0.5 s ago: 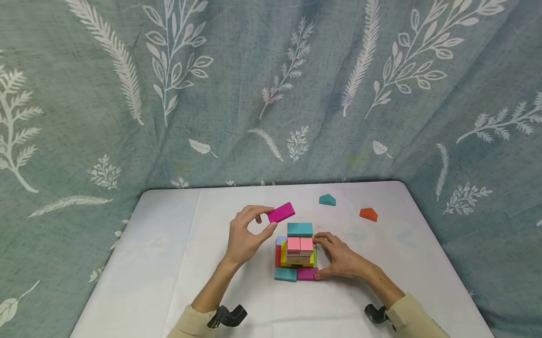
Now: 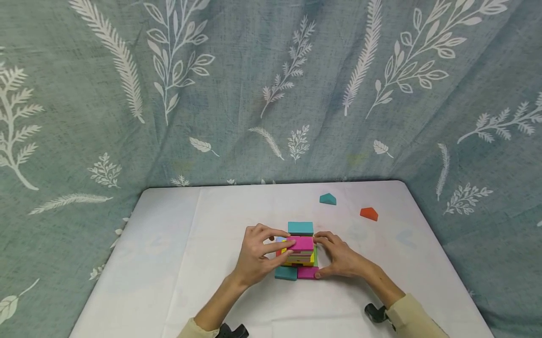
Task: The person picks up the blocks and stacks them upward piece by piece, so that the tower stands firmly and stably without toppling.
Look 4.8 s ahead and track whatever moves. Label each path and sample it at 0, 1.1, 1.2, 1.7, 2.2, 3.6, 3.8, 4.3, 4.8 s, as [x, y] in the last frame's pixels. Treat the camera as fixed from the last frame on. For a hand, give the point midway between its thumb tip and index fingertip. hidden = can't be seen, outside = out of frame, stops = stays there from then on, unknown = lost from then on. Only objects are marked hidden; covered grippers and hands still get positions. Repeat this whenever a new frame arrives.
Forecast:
teal roof-shaped block: [328, 199] [328, 199] [328, 199] [328, 199] [328, 199] [328, 199] [327, 199] [320, 196] [303, 214]
left hand: [283, 246] [285, 243] [284, 243] [268, 239] [272, 253] [271, 254] unknown
right hand: [302, 256] [302, 256] [301, 256] [302, 257] [302, 257] [320, 198] [319, 198] [312, 197] [296, 215]

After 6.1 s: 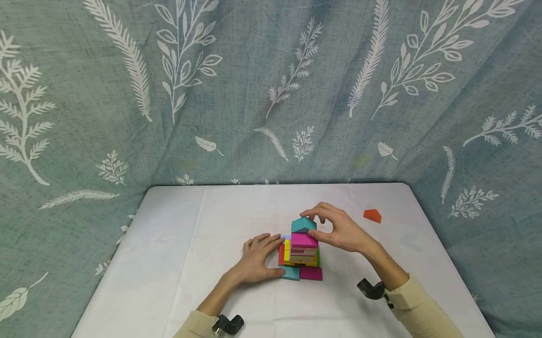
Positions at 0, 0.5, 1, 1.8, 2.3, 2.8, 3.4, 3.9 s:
orange roof-shaped block: [373, 215] [373, 215] [373, 215] [369, 212] [336, 206] [315, 241] [307, 239] [304, 239]
right hand: [295, 225] [308, 217] [359, 210] [361, 211] [330, 207] [306, 242] [298, 241] [296, 240]

